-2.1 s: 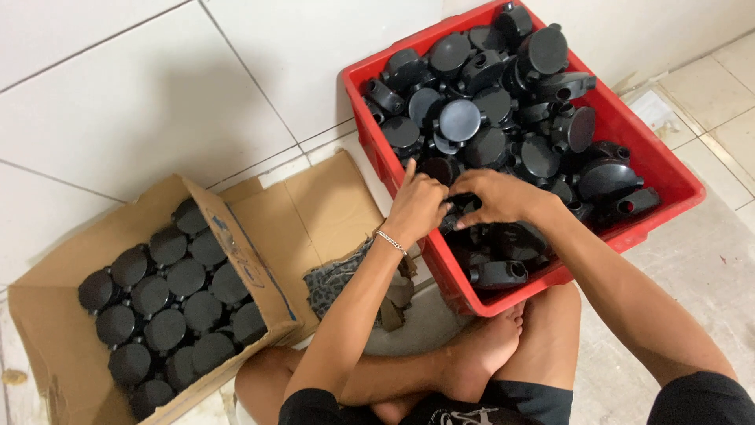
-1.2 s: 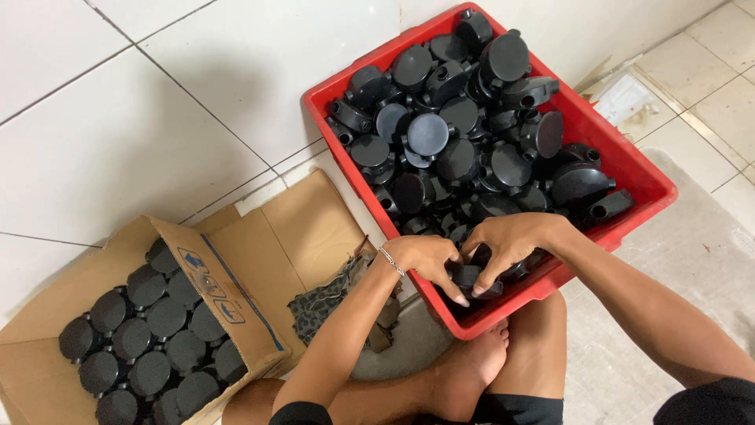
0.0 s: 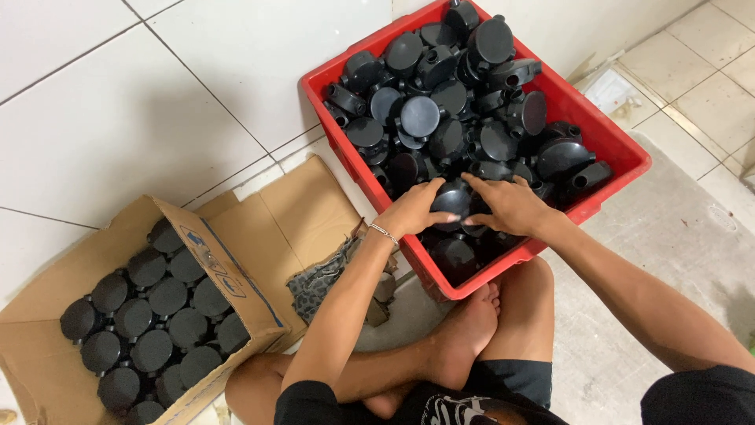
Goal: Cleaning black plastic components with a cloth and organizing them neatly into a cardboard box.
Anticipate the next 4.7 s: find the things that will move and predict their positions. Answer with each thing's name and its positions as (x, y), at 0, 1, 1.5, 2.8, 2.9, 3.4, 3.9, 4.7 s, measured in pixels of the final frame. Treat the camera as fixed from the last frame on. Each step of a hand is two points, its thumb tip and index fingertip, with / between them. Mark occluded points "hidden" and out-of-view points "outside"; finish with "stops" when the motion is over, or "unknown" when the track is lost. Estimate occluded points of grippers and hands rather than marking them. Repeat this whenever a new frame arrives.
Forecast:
round black plastic component: (453, 204) (361, 235) (333, 280) stops
grey-beige wiping rag: (381, 297) (381, 297) (381, 297) (350, 281) (344, 292) (339, 283) (341, 281) (330, 280)
left hand: (452, 221)/(443, 183) (369, 253)/(340, 219) (345, 316)/(315, 265) (351, 303)/(320, 277) (349, 302)/(318, 278) (348, 300)/(323, 274) (346, 299)/(322, 275) (348, 291)/(319, 273)
right hand: (472, 223)/(470, 177) (382, 265)/(362, 208) (349, 302)/(328, 256) (351, 284)/(338, 263) (347, 295)/(333, 279) (343, 274)/(332, 260) (350, 303)/(334, 292) (346, 304)/(328, 296)

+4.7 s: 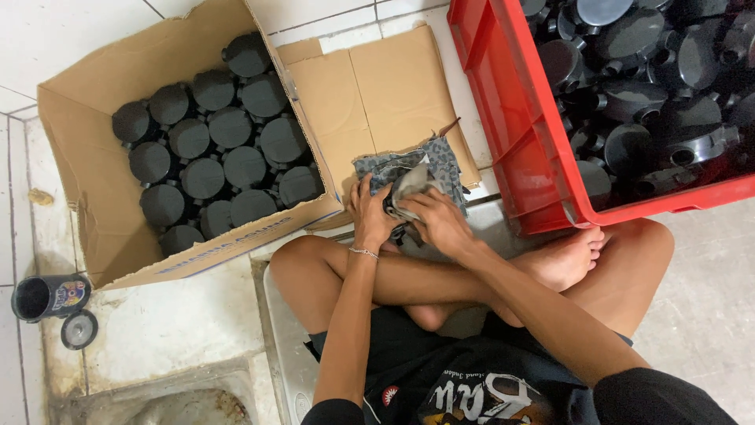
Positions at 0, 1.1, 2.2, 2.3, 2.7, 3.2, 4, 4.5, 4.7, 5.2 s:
round black plastic component: (396, 201) (402, 195) (396, 205) (395, 206) (409, 189) (395, 201) (398, 197) (410, 190) stops
grey-beige wiping rag: (412, 188) (422, 178) (405, 177) (410, 179) (443, 173) (416, 177) (419, 170) (447, 185) (435, 179) (429, 197)
right hand: (417, 221)/(401, 206) (434, 194)/(409, 187) (425, 203)/(393, 197) (432, 213)/(401, 206) (453, 199)/(429, 180) (427, 212)/(398, 199) (425, 201)/(394, 184) (455, 216)/(430, 195) (440, 194)/(418, 174) (436, 227)/(409, 215)

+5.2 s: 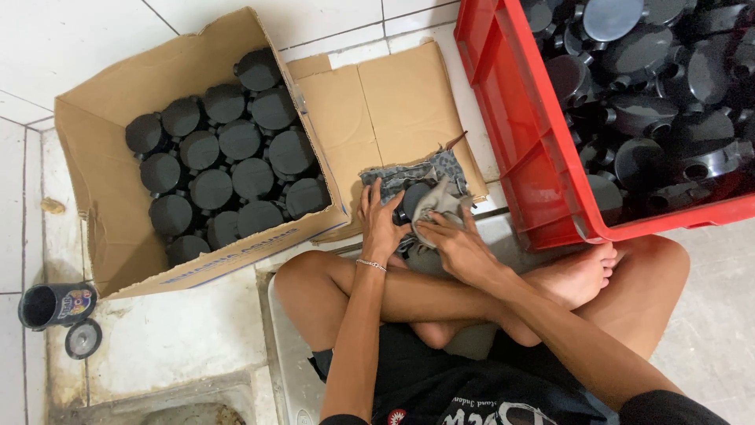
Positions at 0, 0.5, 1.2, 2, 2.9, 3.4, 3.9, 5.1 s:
grey-beige wiping rag: (436, 209) (436, 188) (448, 201) (435, 202) (430, 187) (452, 202) (434, 188) (447, 190)
right hand: (444, 239)/(416, 228) (443, 207)/(419, 191) (453, 223)/(427, 206) (450, 238)/(414, 229) (435, 223)/(403, 214) (462, 232)/(433, 216) (436, 208)/(408, 199) (453, 210)/(431, 193)

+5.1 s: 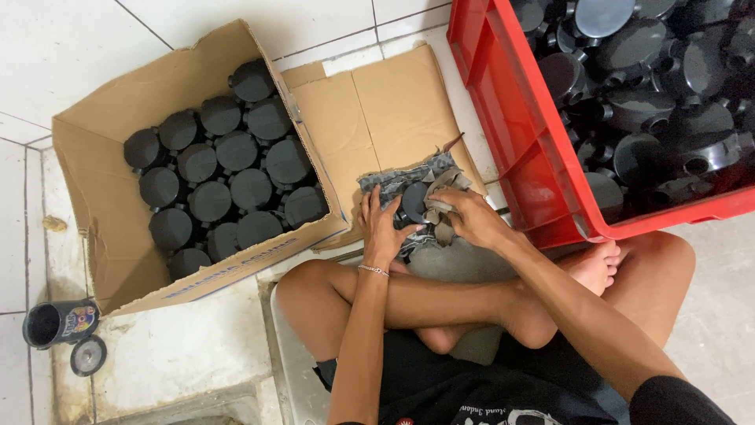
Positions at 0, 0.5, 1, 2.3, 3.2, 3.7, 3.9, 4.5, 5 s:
round black plastic component: (414, 203) (405, 214) (416, 205) (415, 207) (414, 206) (407, 209) (416, 205) (401, 215) (414, 208)
grey-beige wiping rag: (445, 195) (427, 192) (454, 202) (442, 198) (445, 202) (434, 196) (451, 204) (426, 196) (446, 203)
right hand: (451, 215)/(429, 198) (434, 223)/(405, 212) (462, 225)/(436, 205) (443, 204)/(426, 189) (451, 210)/(429, 190) (448, 232)/(415, 226) (461, 233)/(430, 219) (433, 227)/(399, 216) (453, 216)/(429, 196)

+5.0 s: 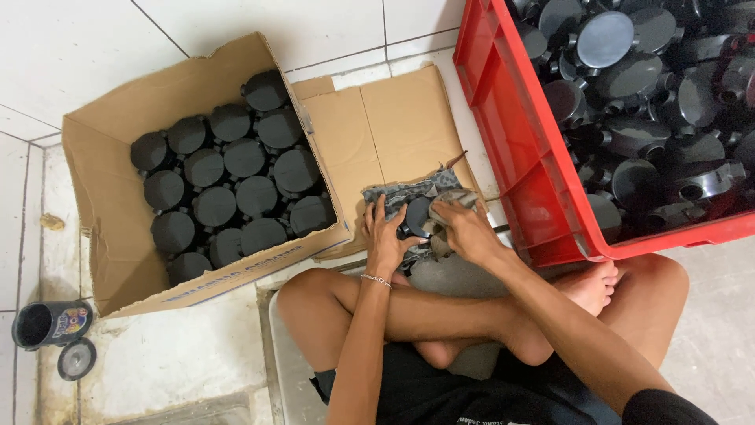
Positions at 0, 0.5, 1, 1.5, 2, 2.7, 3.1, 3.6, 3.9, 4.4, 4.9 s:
grey-beige wiping rag: (449, 214) (434, 209) (451, 213) (439, 213) (456, 212) (445, 219) (447, 213) (435, 207) (455, 216) (455, 227) (460, 207)
left hand: (427, 238)/(406, 204) (420, 232)/(402, 204) (425, 237)/(405, 203) (421, 232)/(402, 202) (425, 234)/(405, 202) (420, 235)/(404, 202) (424, 236)/(403, 203) (422, 234)/(398, 203) (428, 233)/(402, 207) (428, 226)/(405, 205) (420, 223)/(407, 203)
right hand: (456, 227)/(433, 206) (440, 242)/(407, 230) (451, 225)/(431, 203) (443, 254)/(413, 241) (454, 235)/(435, 211) (452, 260)/(425, 243) (446, 224)/(428, 201) (432, 239)/(411, 222) (455, 240)/(438, 219) (458, 226)/(452, 208) (458, 221)/(452, 199)

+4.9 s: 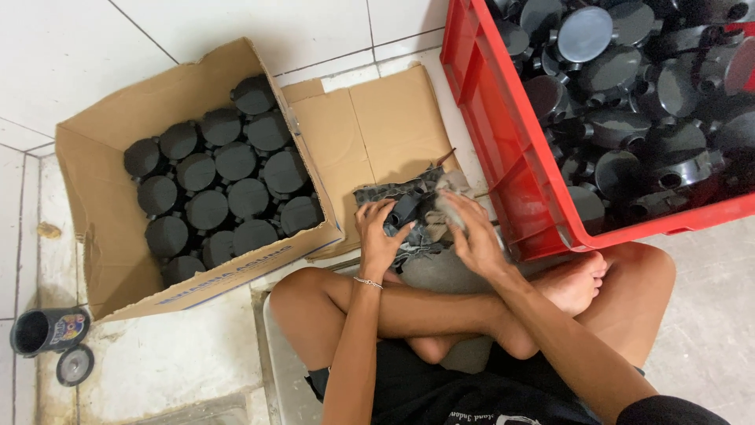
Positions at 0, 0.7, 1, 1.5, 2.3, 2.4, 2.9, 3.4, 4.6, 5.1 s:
grey-beige wiping rag: (448, 203) (418, 207) (413, 203) (416, 203) (420, 202) (420, 199) (430, 197) (451, 219) (438, 203) (440, 204)
left hand: (411, 220)/(398, 201) (404, 224)/(399, 201) (410, 224)/(401, 202) (405, 230)/(397, 207) (406, 233)/(401, 205) (408, 236)/(399, 203) (413, 223)/(401, 198) (416, 222)/(406, 203) (427, 230)/(413, 208) (421, 228)/(411, 207)
right hand: (447, 218)/(441, 196) (430, 223)/(405, 203) (426, 193)/(415, 172) (413, 215)/(399, 202) (422, 221)/(401, 211) (418, 213)/(398, 206) (430, 229)/(412, 224) (452, 212)/(445, 197) (429, 216)/(417, 205) (432, 232)/(420, 221)

